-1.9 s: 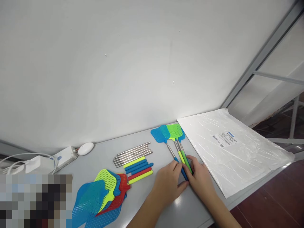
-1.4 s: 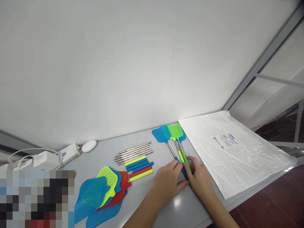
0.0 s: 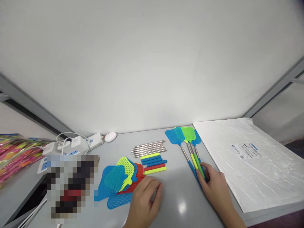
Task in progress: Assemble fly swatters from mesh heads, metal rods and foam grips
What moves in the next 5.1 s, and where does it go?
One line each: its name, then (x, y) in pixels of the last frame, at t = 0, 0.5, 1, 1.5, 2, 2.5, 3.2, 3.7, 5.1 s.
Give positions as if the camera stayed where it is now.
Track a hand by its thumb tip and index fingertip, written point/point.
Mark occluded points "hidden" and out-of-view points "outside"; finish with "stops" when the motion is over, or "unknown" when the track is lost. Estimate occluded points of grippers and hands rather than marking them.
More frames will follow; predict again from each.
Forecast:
yellow mesh swatter head: (125, 170) (125, 170) (125, 170) (125, 170) (125, 170) (125, 170) (125, 170) (125, 170) (154, 183)
telescopic metal rod: (150, 144) (150, 144) (150, 144) (150, 144) (150, 144) (149, 146) (151, 136) (181, 154) (182, 213)
left hand: (160, 188)/(163, 188) (202, 171)/(199, 157) (200, 175)/(199, 160) (200, 175)/(197, 158) (154, 200)/(161, 193) (142, 190)/(144, 182) (152, 183)/(152, 174) (152, 188)/(155, 182) (119, 192)/(120, 181)
right hand: (198, 171)/(199, 166) (200, 170)/(200, 162) (199, 169)/(198, 162) (199, 169)/(199, 162) (181, 175)/(178, 168) (143, 145)/(144, 145) (147, 140)/(147, 135) (175, 159)/(172, 158) (174, 192)/(167, 188)

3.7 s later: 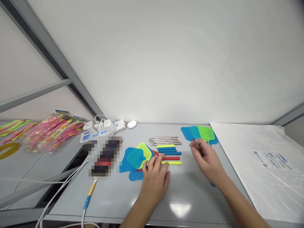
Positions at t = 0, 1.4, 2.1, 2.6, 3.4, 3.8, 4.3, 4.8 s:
yellow mesh swatter head: (144, 153) (174, 162) (139, 173) (159, 189) (172, 193) (167, 193) stops
telescopic metal rod: (199, 145) (197, 191) (188, 171) (192, 167) (189, 161) outside outside outside
yellow foam grip: (172, 163) hidden (170, 160) (169, 160) (170, 158) (167, 195) (180, 216) outside
left hand: (167, 171)/(170, 166) (139, 167)/(139, 159) (127, 169)/(121, 166) (154, 180)/(152, 169) (162, 193)/(171, 181) (169, 215)/(175, 196) outside/(187, 217) outside
right hand: (192, 148)/(190, 147) (190, 175)/(185, 168) (177, 165)/(175, 164) (176, 163)/(177, 161) (181, 161)/(180, 161) (174, 227)/(170, 224) outside outside

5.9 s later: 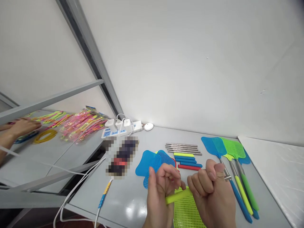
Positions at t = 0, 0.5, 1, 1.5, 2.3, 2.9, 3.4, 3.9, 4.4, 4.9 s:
yellow mesh swatter head: (187, 210) (187, 210) (186, 203) (233, 200) (239, 150) (231, 153) (228, 156) (228, 159) (232, 164) (243, 155)
telescopic metal rod: (209, 185) (195, 178) (198, 158) (190, 147) (208, 167) (207, 172) (205, 175) (203, 177) (202, 176) (207, 173)
yellow foam grip: (178, 197) (180, 177) (182, 161) (189, 168) (198, 176) hidden hidden hidden (172, 202) (169, 204)
left hand: (152, 167)/(177, 180) (185, 179)/(184, 188) (191, 173)/(187, 167) (190, 157)/(193, 160) (203, 179)/(204, 183) (203, 179)/(205, 191) (203, 180)/(200, 192) (202, 178)/(202, 188) (204, 177)/(205, 188) (201, 177)/(203, 189)
right hand: (221, 163)/(212, 181) (204, 159)/(192, 166) (180, 225)/(184, 180) (223, 182)/(219, 171) (251, 148)/(236, 144) (239, 150)/(227, 144) (231, 154)/(222, 153) (208, 170)/(208, 176) (206, 173)/(207, 184) (211, 169)/(205, 168)

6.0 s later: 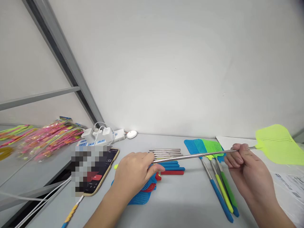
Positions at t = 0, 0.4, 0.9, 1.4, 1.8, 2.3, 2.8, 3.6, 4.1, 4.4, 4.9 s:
yellow mesh swatter head: (281, 145) (295, 168) (293, 165) (300, 142) hidden hidden hidden hidden hidden hidden hidden
telescopic metal rod: (195, 156) (195, 158) (196, 158) (195, 148) (216, 172) (205, 167) (199, 157) (215, 164) (217, 158) (223, 168) (216, 161)
yellow foam grip: (117, 167) (118, 155) (127, 157) (95, 150) (120, 160) (120, 159) (98, 146) (123, 157) hidden hidden hidden
left hand: (161, 163)/(148, 167) (161, 147)/(148, 158) (180, 158)/(169, 160) (145, 146)/(136, 155) (168, 164)/(161, 171) (164, 160)/(157, 167) (135, 142)/(132, 153) (159, 157)/(155, 165) (152, 152)/(148, 160) (162, 157)/(157, 166) (144, 147)/(140, 156)
right hand: (240, 144)/(234, 148) (213, 153)/(202, 155) (210, 154)/(200, 155) (243, 143)/(235, 145) (195, 162)/(186, 169) (207, 156)/(198, 162) (222, 149)/(213, 157) (207, 156)/(202, 164) (218, 149)/(215, 159) (200, 160)/(197, 170) (198, 159)/(196, 159)

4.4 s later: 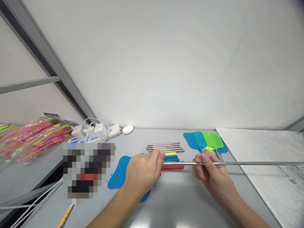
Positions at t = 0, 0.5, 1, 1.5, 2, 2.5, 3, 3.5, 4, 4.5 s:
yellow mesh swatter head: hidden hidden hidden (287, 157) (279, 152) (285, 162) (251, 143) (248, 155) (235, 140) (227, 147)
telescopic metal rod: (228, 163) (220, 156) (230, 181) (211, 157) (204, 153) (202, 159) (187, 148) (189, 161) (187, 154) (188, 159)
yellow foam grip: hidden hidden (137, 167) (142, 159) (147, 152) (153, 155) (144, 149) (164, 162) (161, 159) (171, 164)
left hand: (161, 155)/(156, 163) (141, 144)/(137, 153) (166, 159)/(161, 170) (154, 150)/(149, 160) (142, 143)/(137, 156) (148, 146)/(141, 159) (139, 141)/(132, 155) (164, 155)/(156, 168) (161, 153)/(153, 167) (173, 162)/(166, 174)
right hand: (202, 156)/(200, 166) (201, 154)/(198, 154) (182, 173)/(182, 174) (197, 157)/(194, 155) (203, 151)/(199, 152) (194, 161)/(190, 156) (225, 139)/(210, 139) (205, 154)/(189, 154) (223, 143)/(218, 141) (209, 150)/(209, 157)

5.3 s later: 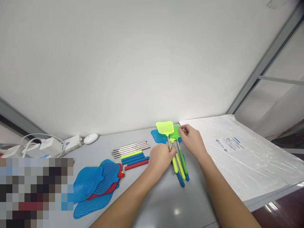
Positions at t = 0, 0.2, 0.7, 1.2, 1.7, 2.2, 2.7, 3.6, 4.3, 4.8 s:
yellow mesh swatter head: (165, 128) (165, 132) (163, 135) stops
yellow foam grip: (175, 164) (178, 167) (180, 169) (180, 169) (180, 169) (180, 169) hidden hidden hidden hidden
telescopic metal rod: (130, 145) (130, 145) (130, 145) (130, 145) (130, 145) (130, 145) (128, 148) (139, 166) (142, 160) (149, 149)
blue foam grip: (137, 161) (137, 161) (137, 161) (137, 161) (137, 161) (137, 161) (137, 161) (137, 161) (137, 156) (143, 151)
left hand: (171, 148)/(169, 158) (174, 152)/(172, 160) (193, 193)/(182, 159) (186, 180)/(179, 159) (185, 180)/(180, 162) (154, 180)/(151, 170) (133, 179)/(130, 177) (97, 185)/(97, 176) (114, 160)/(114, 160) (136, 172)/(127, 173)
right hand: (180, 129)/(179, 130) (177, 134)/(178, 135) (178, 144)/(181, 148) (179, 146)/(180, 149) (178, 147)/(181, 151) (162, 144)/(168, 150) (130, 146)/(131, 149) (147, 163)/(142, 164) (146, 160)/(144, 157) (147, 154)/(149, 154)

